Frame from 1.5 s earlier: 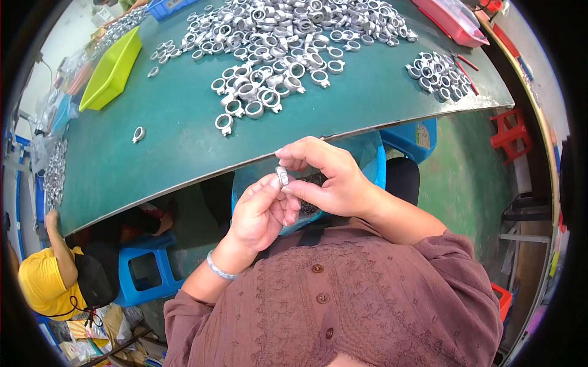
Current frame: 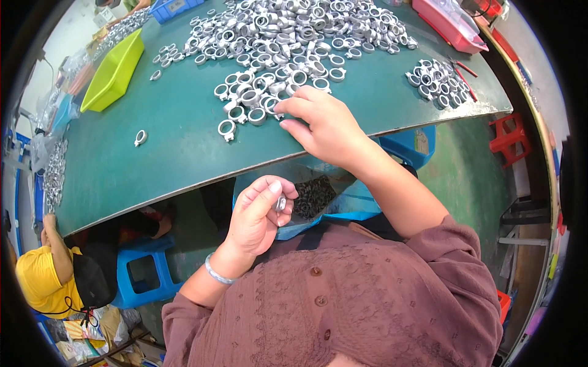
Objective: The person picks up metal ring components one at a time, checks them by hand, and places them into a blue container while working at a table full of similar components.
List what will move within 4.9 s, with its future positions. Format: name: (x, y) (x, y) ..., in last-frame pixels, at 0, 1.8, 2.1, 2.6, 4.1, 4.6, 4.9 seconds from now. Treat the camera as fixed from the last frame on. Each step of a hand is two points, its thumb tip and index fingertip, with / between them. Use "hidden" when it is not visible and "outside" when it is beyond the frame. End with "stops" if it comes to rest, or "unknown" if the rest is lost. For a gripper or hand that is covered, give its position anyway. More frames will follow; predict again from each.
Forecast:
silver metal ring: (273, 106) (297, 175) (302, 174) (308, 167) (309, 168) hidden hidden
left hand: (276, 182)/(287, 186) (283, 172)/(294, 170) (288, 178)/(293, 166) (284, 173)/(299, 163) (303, 176)/(300, 146) (310, 201)/(315, 182) (297, 170)/(300, 140)
right hand: (288, 124)/(283, 111) (313, 175)/(302, 178) (315, 172)/(305, 174) (325, 161)/(311, 163) (318, 173)/(314, 140) (308, 106)/(307, 93) (307, 113)/(304, 102)

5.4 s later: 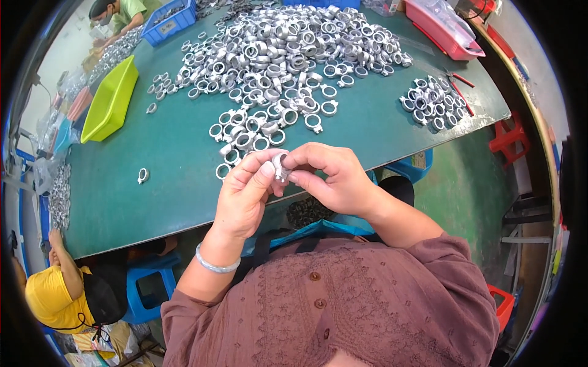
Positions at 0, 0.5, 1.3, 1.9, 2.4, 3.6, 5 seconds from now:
silver metal ring: (312, 121) (312, 121) (312, 121) (312, 121) (312, 121) (306, 126) (283, 169)
left hand: (269, 166)/(280, 150) (277, 174)/(284, 152) (260, 161)/(288, 158) (258, 162)/(289, 170) (285, 181)/(285, 167) (295, 195)/(292, 168) (277, 169)/(286, 157)
right hand: (293, 177)/(290, 163) (294, 174)/(288, 169) (297, 172)/(290, 165) (294, 155)/(283, 153) (295, 167)/(286, 165) (315, 139)/(312, 130) (304, 166)/(288, 163)

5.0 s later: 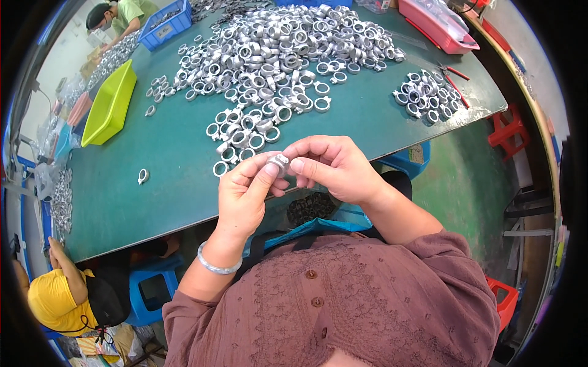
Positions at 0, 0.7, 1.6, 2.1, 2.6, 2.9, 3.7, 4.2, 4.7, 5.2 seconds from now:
silver metal ring: (277, 165) (282, 165) (280, 171) (275, 175) (245, 176) (249, 192) (251, 190) (250, 192) (251, 196) (246, 195)
silver metal ring: (271, 134) (271, 134) (271, 134) (271, 134) (272, 134) (269, 144) (270, 168) (275, 167) (273, 175) (263, 173)
left hand: (272, 165)/(280, 154) (282, 177)/(277, 162) (287, 187)/(274, 154) (284, 190)/(258, 147) (234, 164)/(257, 156) (250, 163)/(263, 156) (283, 177)/(268, 155) (282, 181)/(271, 153) (282, 188)/(265, 152) (271, 187)/(265, 158)
right hand: (297, 161)/(282, 158) (297, 168)/(285, 155) (299, 171)/(289, 160) (298, 172)/(290, 163) (282, 141)/(277, 135) (281, 152)/(280, 146) (286, 175)/(279, 159) (292, 164)/(282, 154) (297, 173)/(284, 143) (295, 144)/(283, 129)

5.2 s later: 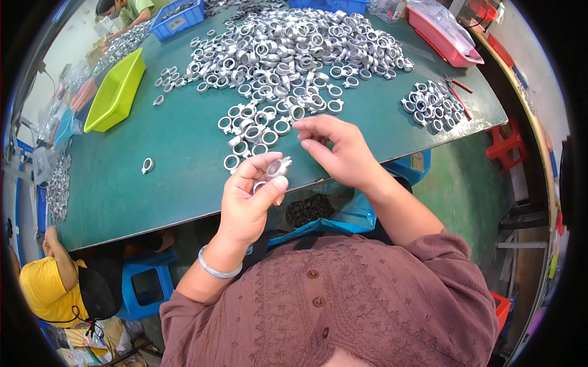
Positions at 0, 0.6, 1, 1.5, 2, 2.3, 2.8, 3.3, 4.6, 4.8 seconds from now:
silver metal ring: (260, 188) (267, 192) (275, 195) (276, 197) (275, 202) (273, 201) (267, 196) hidden hidden hidden
silver metal ring: (277, 168) (273, 182) (276, 185) (278, 190) (281, 194) (281, 193) (272, 187) (267, 188) hidden hidden
silver metal ring: (282, 127) (286, 148) (287, 163) (289, 173) (292, 175) (291, 177) (292, 179) (285, 180) (274, 187) (272, 191)
silver metal ring: (297, 113) (297, 113) (297, 113) (297, 113) (297, 113) (297, 113) (297, 113) (297, 113) (300, 174) (302, 177)
left hand: (283, 182)/(278, 154) (265, 161)/(278, 155) (278, 172)/(285, 157) (280, 169)/(292, 155) (278, 174)/(292, 163) (274, 173)/(287, 161) (296, 193)/(289, 163) (290, 193)/(286, 164) (292, 180)/(296, 167) (294, 185)/(295, 164)
right hand: (308, 143)/(298, 127) (297, 160)/(296, 155) (305, 166)/(301, 153) (303, 174)/(296, 164) (308, 167)/(295, 159) (308, 171)/(297, 163) (312, 180)/(303, 167) (310, 181)/(296, 152) (307, 184)/(304, 164) (308, 188)/(305, 167)

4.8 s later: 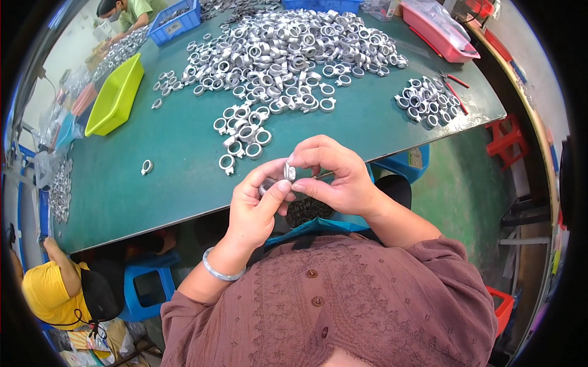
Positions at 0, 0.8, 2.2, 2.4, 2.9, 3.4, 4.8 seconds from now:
silver metal ring: (262, 137) (262, 137) (266, 137) (275, 146) (287, 181) (289, 184) (285, 187)
left hand: (286, 182)/(288, 162) (285, 184)/(286, 164) (301, 216)/(298, 191) (287, 196)/(295, 178) (292, 194)/(286, 164) (294, 197)/(284, 165) (291, 200)/(276, 165)
right hand: (300, 185)/(295, 164) (309, 168)/(297, 160) (280, 147)/(274, 139) (287, 159)/(284, 152) (301, 188)/(298, 167) (301, 195)/(298, 175) (305, 189)/(298, 177)

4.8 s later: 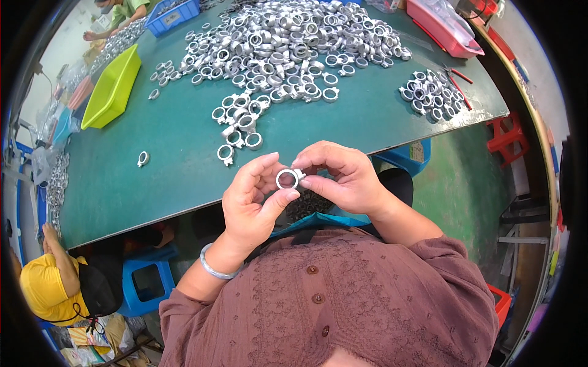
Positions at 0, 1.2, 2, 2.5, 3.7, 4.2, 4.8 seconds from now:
silver metal ring: (288, 179) (261, 207) (267, 207) (253, 197) (251, 211) (254, 209) (254, 205)
silver metal ring: (253, 139) (274, 170) (281, 176) (280, 173) (263, 188) (263, 191) (256, 192)
silver metal ring: (245, 122) (245, 122) (245, 122) (245, 122) (250, 126) (262, 170) (275, 179)
left hand: (292, 192)/(278, 156) (264, 174)/(276, 164) (275, 179)/(283, 164) (281, 185)/(263, 152) (252, 174)/(269, 167) (256, 174)/(268, 167) (272, 188)/(273, 178)
right hand: (308, 181)/(300, 168) (292, 170)/(285, 159) (298, 174)/(291, 166) (298, 179)/(290, 164) (265, 134)/(262, 129) (287, 172)/(279, 165) (286, 180)/(283, 170)

